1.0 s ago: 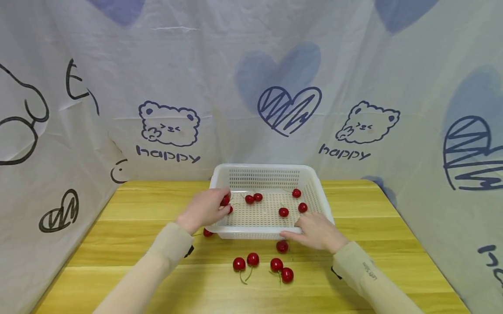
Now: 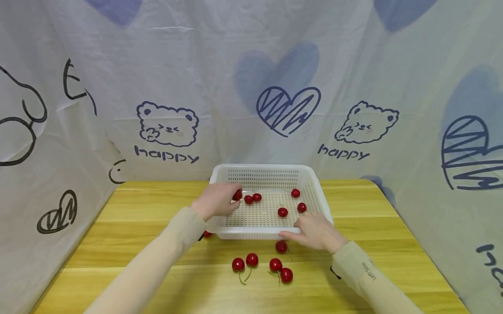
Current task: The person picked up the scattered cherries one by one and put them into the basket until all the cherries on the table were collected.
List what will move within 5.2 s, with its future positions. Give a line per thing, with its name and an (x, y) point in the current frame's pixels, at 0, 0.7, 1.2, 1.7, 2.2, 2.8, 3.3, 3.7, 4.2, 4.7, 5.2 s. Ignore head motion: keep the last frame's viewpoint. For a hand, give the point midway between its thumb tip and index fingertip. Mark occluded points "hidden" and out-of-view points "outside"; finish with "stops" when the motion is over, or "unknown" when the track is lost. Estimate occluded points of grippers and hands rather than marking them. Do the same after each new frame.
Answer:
white plastic basket: (268, 201) (268, 201) (268, 201) (269, 201) (281, 203) (296, 203) (297, 203) (302, 203) (305, 202) stops
red cherry: (237, 194) (279, 232) stops
left hand: (238, 198) (244, 197) (236, 196) (215, 188) (205, 194) (204, 215) (216, 218) (239, 212) (239, 212) (214, 223) (212, 229)
right hand: (288, 232) (287, 233) (287, 232) (290, 232) (303, 235) (315, 236) (334, 208) (353, 208) (354, 205) (308, 218) (305, 233)

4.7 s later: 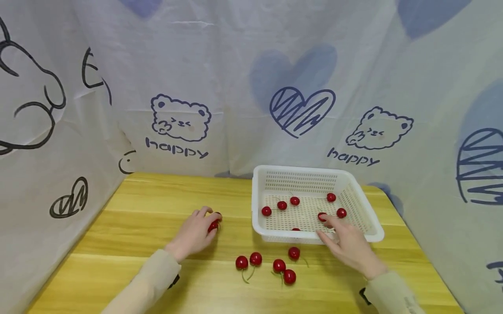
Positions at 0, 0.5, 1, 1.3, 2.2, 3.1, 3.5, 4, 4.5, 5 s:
red cherry: (213, 226) (214, 228) (213, 230) (212, 234) (212, 237) (231, 212) (256, 202) (276, 208) (278, 216) hidden
left hand: (220, 220) (218, 226) (216, 229) (213, 236) (211, 240) (231, 214) (256, 204) (275, 208) (279, 213) (276, 214)
right hand: (315, 221) (312, 236) stops

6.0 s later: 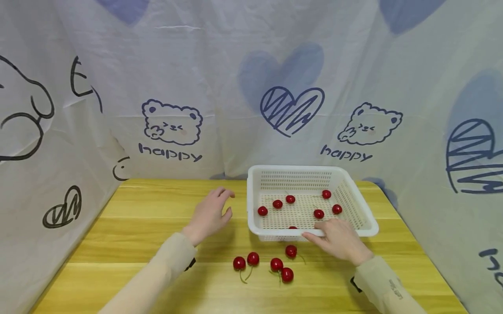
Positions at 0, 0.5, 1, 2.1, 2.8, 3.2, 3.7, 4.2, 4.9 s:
red cherry: (213, 219) (213, 219) (213, 220) (217, 225) (215, 227) (218, 222) (230, 205) (251, 187) (281, 187)
left hand: (232, 200) (218, 207) (217, 217) (218, 223) (213, 227) (216, 222) (228, 207) (248, 190) (278, 189)

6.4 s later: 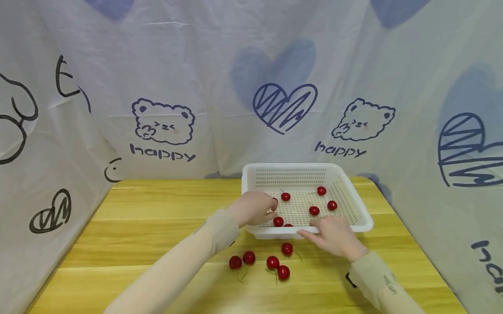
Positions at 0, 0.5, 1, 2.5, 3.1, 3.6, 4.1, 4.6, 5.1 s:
white plastic basket: (304, 201) (290, 200) (260, 201) stops
red cherry: (284, 272) (284, 272) (284, 272) (284, 272) (285, 279) (287, 285) (285, 277) (285, 255) (284, 213)
left hand: (271, 211) (250, 231) (224, 233) (223, 232) (224, 230) (226, 228) stops
right hand: (302, 230) (289, 229) (271, 221) (273, 282) (277, 284) (280, 285) (275, 277) (277, 256) (275, 214)

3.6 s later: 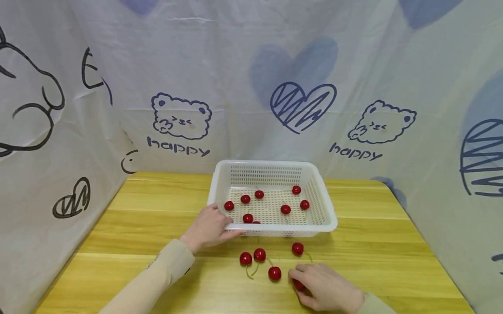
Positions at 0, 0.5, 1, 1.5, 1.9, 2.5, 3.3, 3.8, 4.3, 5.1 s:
red cherry: (299, 284) (298, 276) (300, 255) (301, 213) (294, 185) (289, 174) (280, 196) stops
right hand: (291, 284) (287, 276) (290, 255) (289, 214) (285, 189) (283, 179) (285, 189) (284, 191) (281, 195) (280, 212)

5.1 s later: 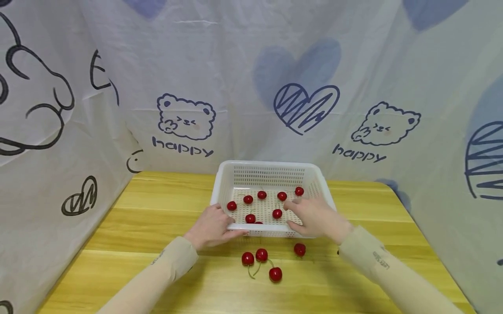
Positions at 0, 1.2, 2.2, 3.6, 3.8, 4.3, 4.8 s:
red cherry: (275, 274) (275, 274) (276, 274) (278, 275) (278, 267) (278, 244) (284, 205)
right hand: (282, 212) (272, 276) (273, 287) (275, 275) (272, 268) (269, 240) (273, 205)

